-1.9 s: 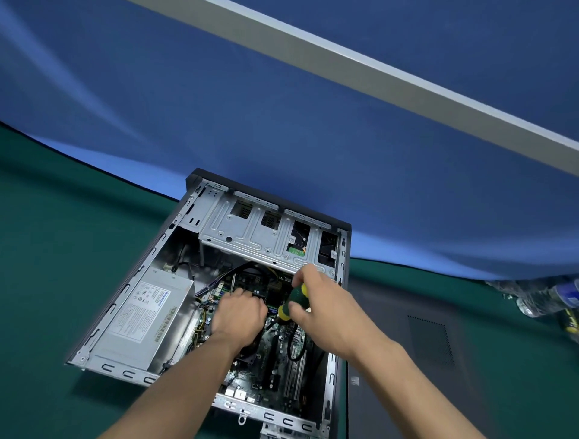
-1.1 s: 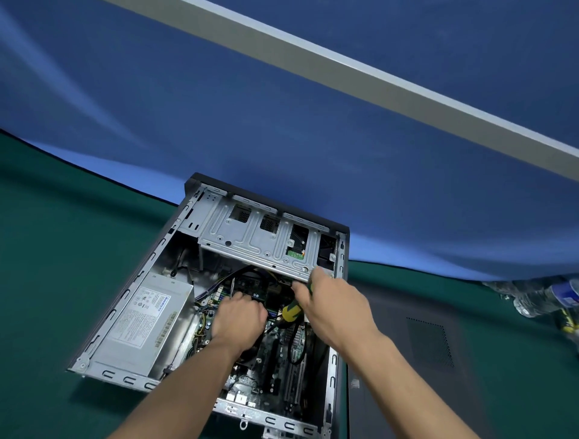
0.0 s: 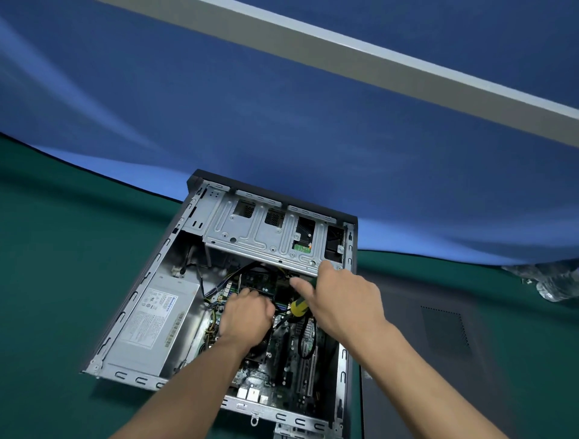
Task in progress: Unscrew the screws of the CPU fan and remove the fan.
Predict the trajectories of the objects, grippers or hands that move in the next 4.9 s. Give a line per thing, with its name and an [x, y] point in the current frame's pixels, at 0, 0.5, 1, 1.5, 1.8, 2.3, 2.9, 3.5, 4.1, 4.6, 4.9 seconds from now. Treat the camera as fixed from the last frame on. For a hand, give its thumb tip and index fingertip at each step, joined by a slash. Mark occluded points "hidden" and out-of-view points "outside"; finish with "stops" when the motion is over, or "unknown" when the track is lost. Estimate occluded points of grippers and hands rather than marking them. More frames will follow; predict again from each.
green and yellow screwdriver: [299, 308] [290, 313] [282, 311] [291, 311] [296, 311] [297, 317] [299, 338] [298, 340] [282, 344] stops
left hand: [264, 301]/[263, 316] [266, 297]/[261, 314] [263, 299]/[260, 312] [266, 297]/[261, 314] [266, 296]/[262, 314] [267, 288]/[264, 301] [261, 286]/[259, 300] [261, 286]/[260, 298] [271, 297]/[263, 301] stops
right hand: [296, 273]/[319, 273] [286, 289]/[297, 281] [283, 279]/[293, 276] [292, 275]/[308, 278] [295, 277]/[312, 281] [302, 299]/[309, 292] [309, 307]/[322, 313] [304, 308]/[319, 317] [278, 321]/[287, 312] [273, 305]/[302, 306] [285, 307]/[307, 302]

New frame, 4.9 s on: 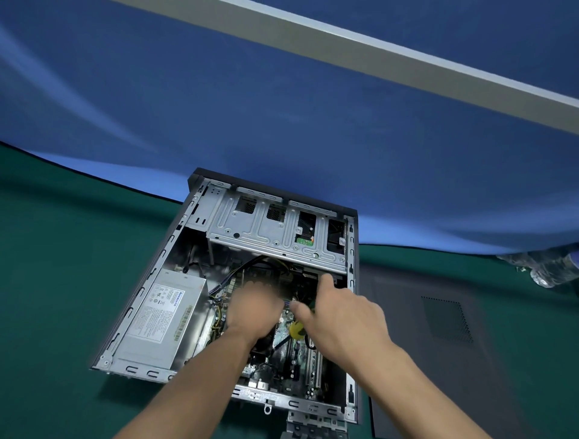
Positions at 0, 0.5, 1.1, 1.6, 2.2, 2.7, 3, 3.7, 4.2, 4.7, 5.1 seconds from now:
green and yellow screwdriver: [297, 330] [286, 335] [286, 333] [295, 338] [302, 336] [297, 340] [296, 341] [291, 333] [292, 333] [295, 334] [289, 334]
right hand: [294, 294]/[315, 289] [281, 304]/[299, 300] [280, 305]/[297, 303] [289, 300]/[314, 304] [296, 311]/[318, 308] [295, 332]/[293, 313] [289, 310]/[309, 319] [282, 306]/[311, 306] [292, 314]/[302, 302] [294, 301]/[312, 300] [286, 312]/[293, 298]

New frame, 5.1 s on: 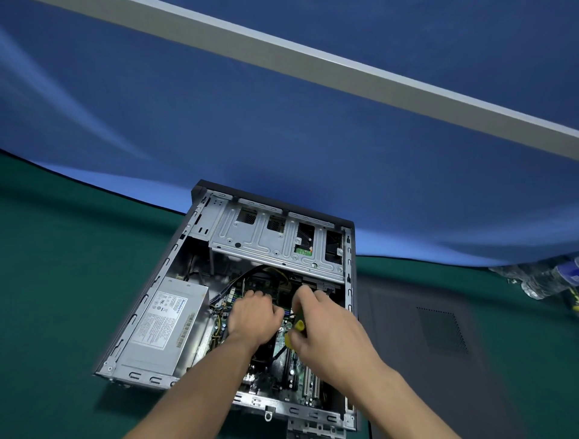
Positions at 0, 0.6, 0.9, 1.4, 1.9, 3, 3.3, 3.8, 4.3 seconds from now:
green and yellow screwdriver: [290, 339] [293, 341] [296, 340] [299, 335] [299, 341] [261, 287] [258, 287] [239, 285] [236, 282]
left hand: [274, 301]/[265, 305] [274, 302]/[266, 305] [275, 302]/[266, 305] [275, 302]/[266, 306] [276, 302]/[267, 306] [282, 311]/[271, 316] [281, 312]/[272, 316] [281, 329]/[270, 327] [283, 309]/[277, 310]
right hand: [288, 318]/[294, 304] [288, 318]/[298, 309] [296, 320]/[300, 309] [292, 297]/[321, 307] [303, 331]/[305, 316] [265, 270]/[279, 268] [262, 270]/[274, 268] [230, 254]/[255, 257] [209, 249]/[253, 251]

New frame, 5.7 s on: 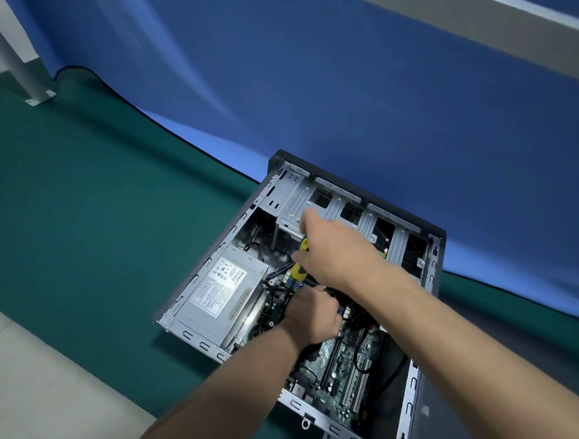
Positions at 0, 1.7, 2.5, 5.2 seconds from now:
green and yellow screwdriver: [299, 271] [292, 272] [305, 272] [288, 276]
left hand: [334, 315]/[324, 312] [336, 310]/[329, 296] [329, 326]/[317, 329] [337, 309]/[327, 309]
right hand: [294, 246]/[310, 235] [282, 242]/[303, 233] [304, 239]/[317, 228] [290, 257]/[287, 245]

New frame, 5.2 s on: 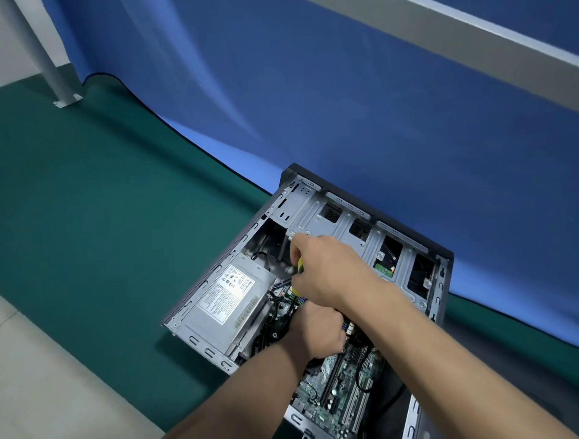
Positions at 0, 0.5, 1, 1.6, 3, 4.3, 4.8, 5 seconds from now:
green and yellow screwdriver: [297, 288] [317, 291] [310, 313] [360, 294] [307, 326] [288, 318] [280, 313] [280, 316]
left hand: [340, 325]/[331, 324] [336, 346]/[320, 341] [335, 324]/[327, 330] [352, 315]/[330, 323] [315, 329]/[325, 322] [310, 319]/[307, 316] unknown
right hand: [299, 270]/[297, 258] [323, 274]/[325, 269] [313, 291]/[318, 291] [377, 266]/[388, 275] [326, 305]/[335, 317] [289, 290]/[315, 302] [278, 298]/[297, 298] [275, 285]/[311, 291]

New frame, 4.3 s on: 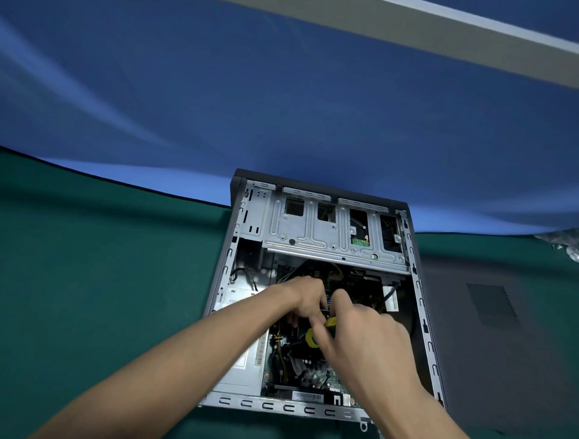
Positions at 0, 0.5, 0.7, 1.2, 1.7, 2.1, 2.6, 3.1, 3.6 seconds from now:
green and yellow screwdriver: [314, 337] [306, 337] [305, 339] [310, 344] [307, 348] [310, 344] [313, 341] [312, 343] [307, 345]
right hand: [304, 311]/[330, 310] [296, 324]/[314, 315] [290, 313]/[320, 299] [308, 325]/[334, 318] [299, 341]/[315, 325] [307, 335]/[321, 320] [302, 328]/[326, 311] [305, 317]/[333, 311] [300, 339]/[316, 323]

